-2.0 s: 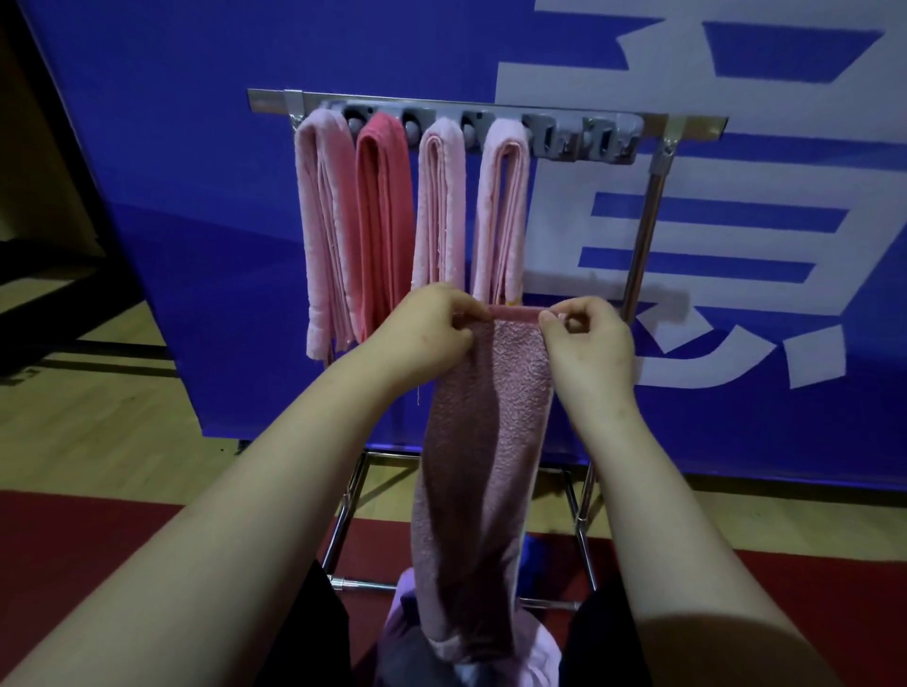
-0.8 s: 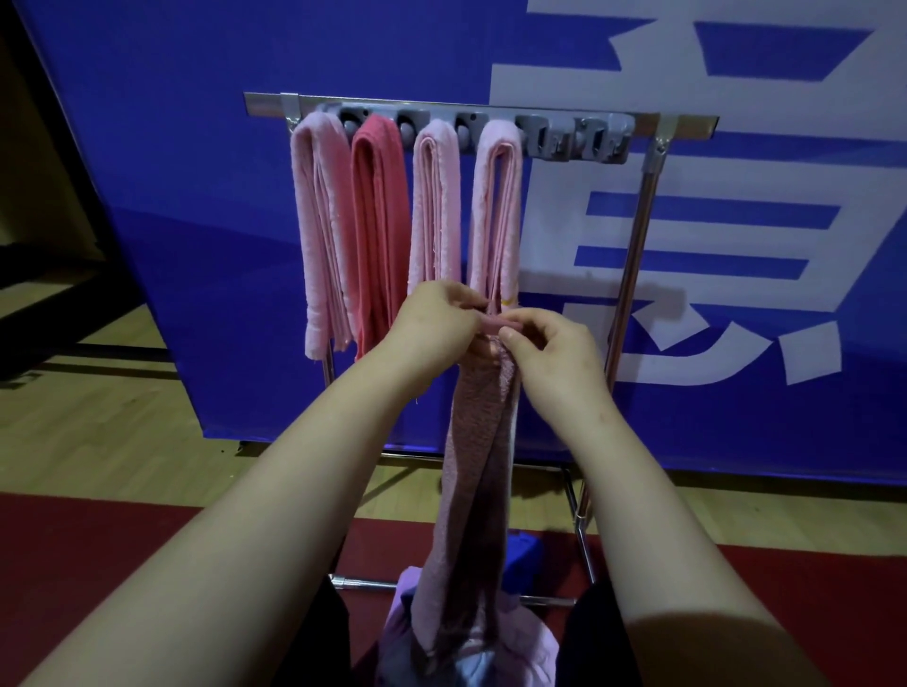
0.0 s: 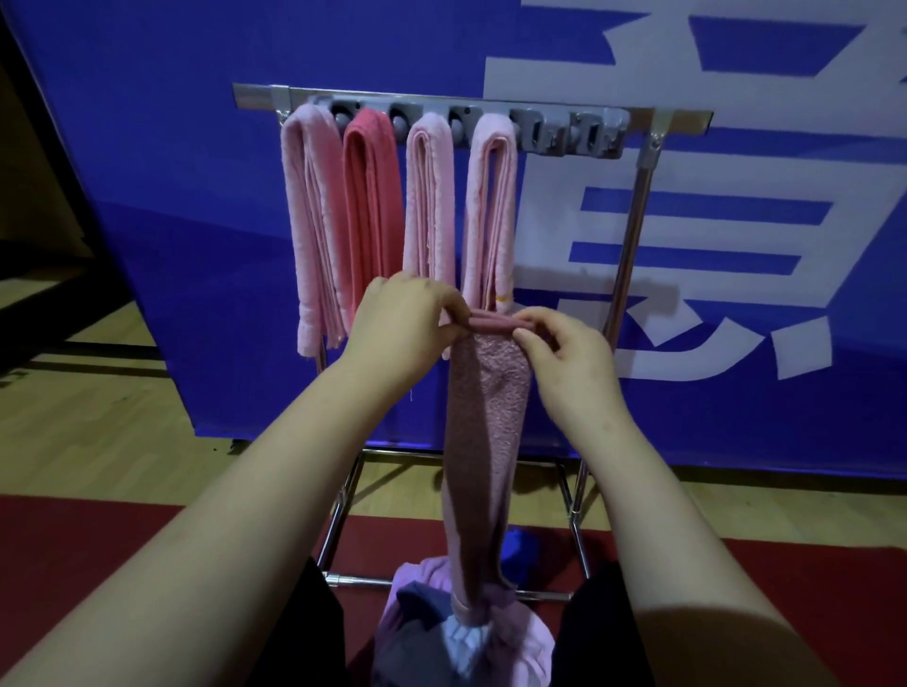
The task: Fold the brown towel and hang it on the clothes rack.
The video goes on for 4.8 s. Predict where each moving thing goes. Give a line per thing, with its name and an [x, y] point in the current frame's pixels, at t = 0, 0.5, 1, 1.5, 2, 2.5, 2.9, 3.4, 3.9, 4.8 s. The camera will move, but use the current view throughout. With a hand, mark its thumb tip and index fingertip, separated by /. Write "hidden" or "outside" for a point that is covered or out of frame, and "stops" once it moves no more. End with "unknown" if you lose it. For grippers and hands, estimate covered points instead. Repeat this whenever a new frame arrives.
brown speckled towel: [482, 467] [465, 446] [475, 463] [487, 476] [458, 464] [464, 463] [470, 378] [500, 460] [468, 454] [494, 453]
left hand: [462, 330]/[466, 319] [461, 349]/[458, 328] [503, 498]/[496, 471] [498, 443]/[504, 440] [459, 383]/[478, 401] [489, 406]/[459, 392] [488, 423]/[445, 348] [447, 367]/[455, 344] [474, 362]/[476, 345] [471, 346]/[459, 337]
right hand: [521, 330]/[506, 320] [510, 301]/[497, 296] [504, 260]/[493, 254] [517, 345]/[508, 362] [477, 384]/[453, 413] [499, 380]/[478, 380] [488, 368]/[467, 354] [481, 390]/[478, 390] [487, 371]/[468, 331] [493, 363]/[489, 329]

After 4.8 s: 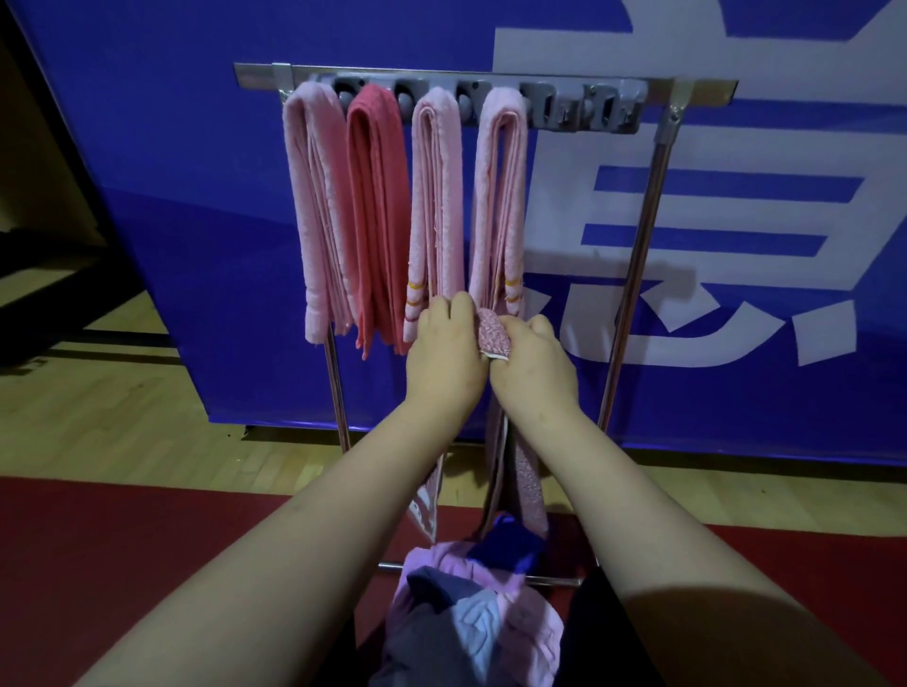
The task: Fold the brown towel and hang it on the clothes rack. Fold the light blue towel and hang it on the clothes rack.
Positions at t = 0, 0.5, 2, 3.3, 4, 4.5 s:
brown speckled towel: [503, 439] [507, 405] [565, 226] [553, 211] [553, 233] [541, 320]
left hand: [479, 330]/[467, 320] [507, 290]/[501, 282] [546, 111]/[562, 105] [543, 291]/[545, 292] [549, 349]/[541, 324] [508, 406]/[504, 384]
right hand: [502, 347]/[498, 312] [532, 304]/[522, 278] [615, 112]/[596, 90] [554, 296]/[551, 285] [539, 350]/[543, 336] [518, 393]/[516, 388]

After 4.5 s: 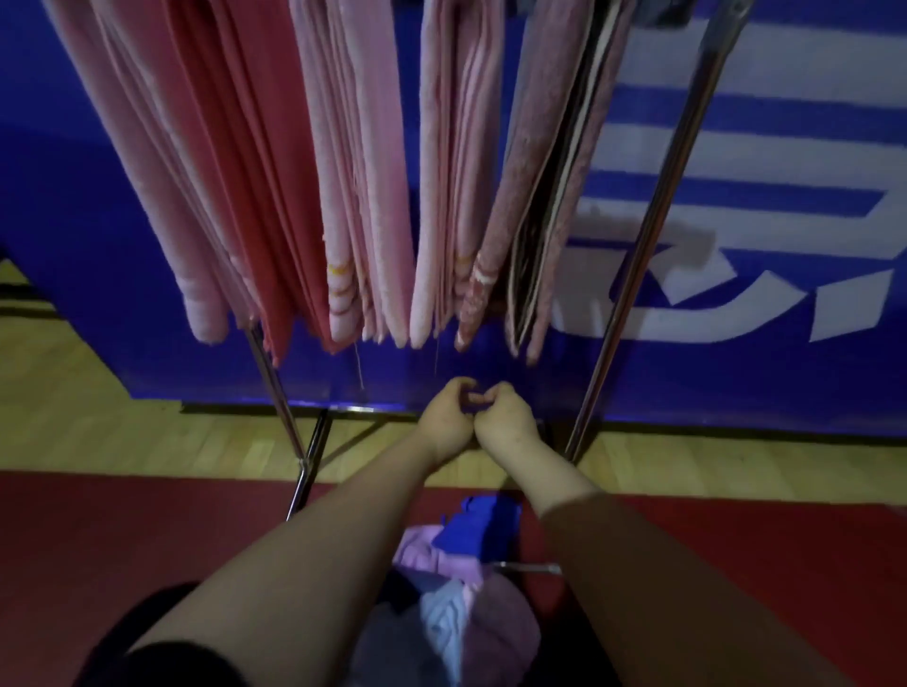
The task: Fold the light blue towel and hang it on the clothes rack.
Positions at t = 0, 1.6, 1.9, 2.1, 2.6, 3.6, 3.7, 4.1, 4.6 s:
light blue towel: [439, 630] hidden [402, 663] [394, 602] [411, 504] [395, 475] [400, 475] [417, 475] [406, 484]

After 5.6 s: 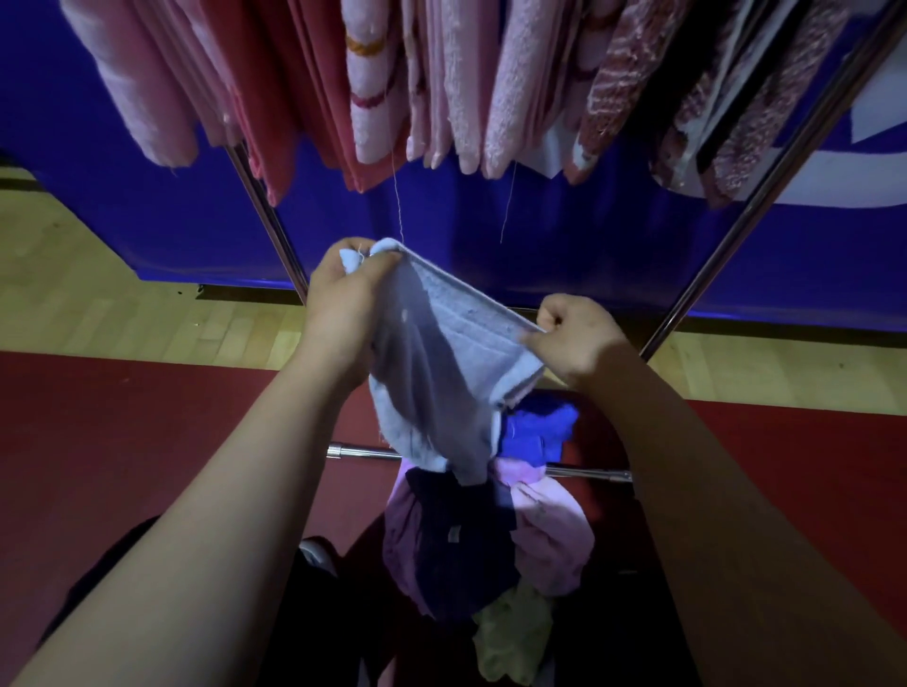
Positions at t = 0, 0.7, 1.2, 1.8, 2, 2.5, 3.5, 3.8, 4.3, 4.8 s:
light blue towel: [444, 361] [484, 358] [532, 400] [700, 592] hidden [752, 585] outside outside outside hidden
left hand: [395, 269]/[351, 277] [417, 213]/[419, 247] [457, 172]/[402, 163] unknown
right hand: [524, 337]/[551, 333] [620, 253]/[606, 244] outside unknown

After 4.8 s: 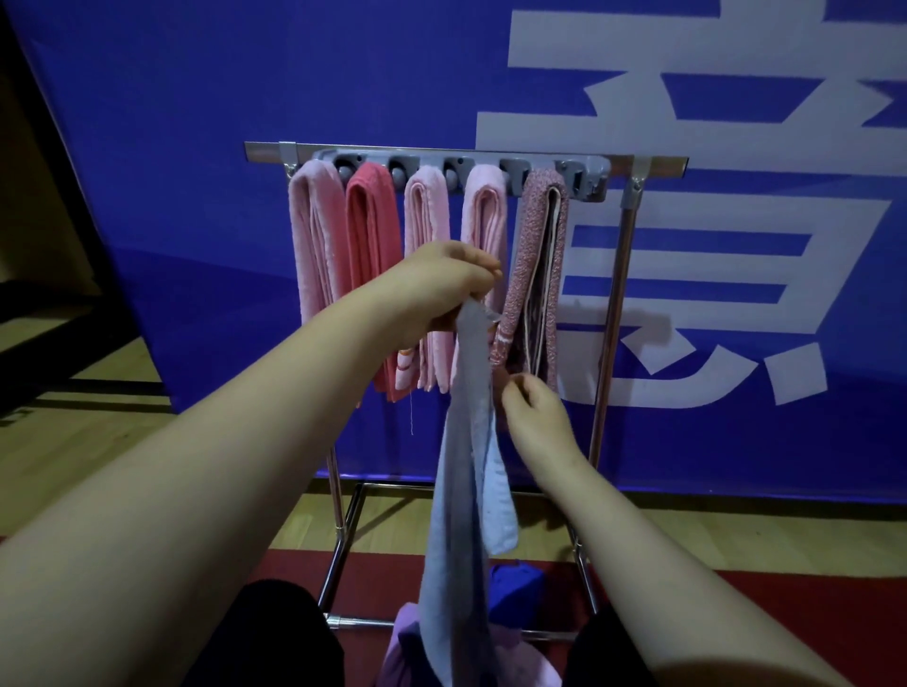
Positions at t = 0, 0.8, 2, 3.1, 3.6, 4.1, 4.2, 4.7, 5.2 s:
light blue towel: [468, 489] [469, 491] [462, 485] [451, 500] [481, 490] [473, 477] [465, 464] [454, 453] [514, 491]
left hand: [481, 293]/[504, 273] [400, 378]/[450, 383] [473, 355]/[487, 336] [451, 347]/[454, 339] [413, 388]/[409, 404] [419, 331]/[397, 331] [429, 317]/[395, 322] [437, 353]/[468, 316] [471, 352]/[484, 341]
right hand: [500, 381]/[488, 387] [511, 370]/[532, 378] [488, 353]/[488, 333] [476, 352]/[478, 361] [525, 345]/[519, 343] [548, 336]/[539, 332] [552, 325]/[546, 319] [558, 319]/[560, 305] [533, 326]/[510, 326]

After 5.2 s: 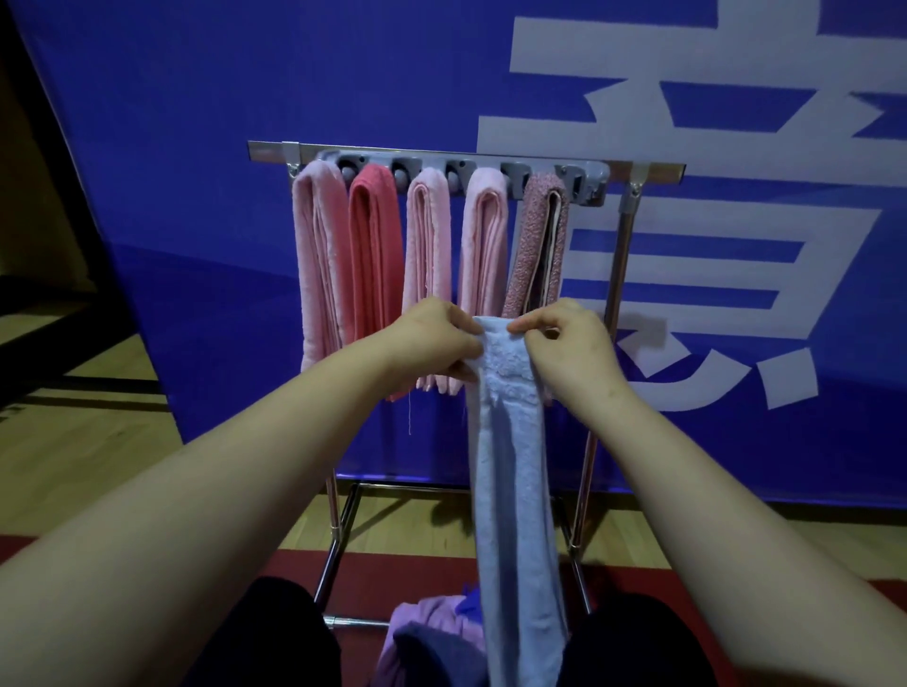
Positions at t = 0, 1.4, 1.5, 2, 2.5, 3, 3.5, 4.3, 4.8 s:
light blue towel: [513, 489] [493, 505] [492, 496] [469, 485] [470, 466] [487, 523] [456, 512] [484, 521] [493, 450]
left hand: [472, 352]/[485, 341] [490, 356]/[486, 328] [494, 356]/[473, 308] [502, 432]/[501, 409] [473, 474]/[463, 470] [461, 435]/[486, 439] [491, 451]/[476, 417] [491, 466]/[453, 385] [461, 388]/[458, 376]
right hand: [534, 327]/[511, 326] [499, 337]/[503, 325] [511, 334]/[511, 315] [502, 317]/[506, 297] [529, 286]/[540, 269] [532, 388]/[530, 375] [487, 410]/[475, 441] [487, 402]/[478, 401] [508, 375]/[486, 369]

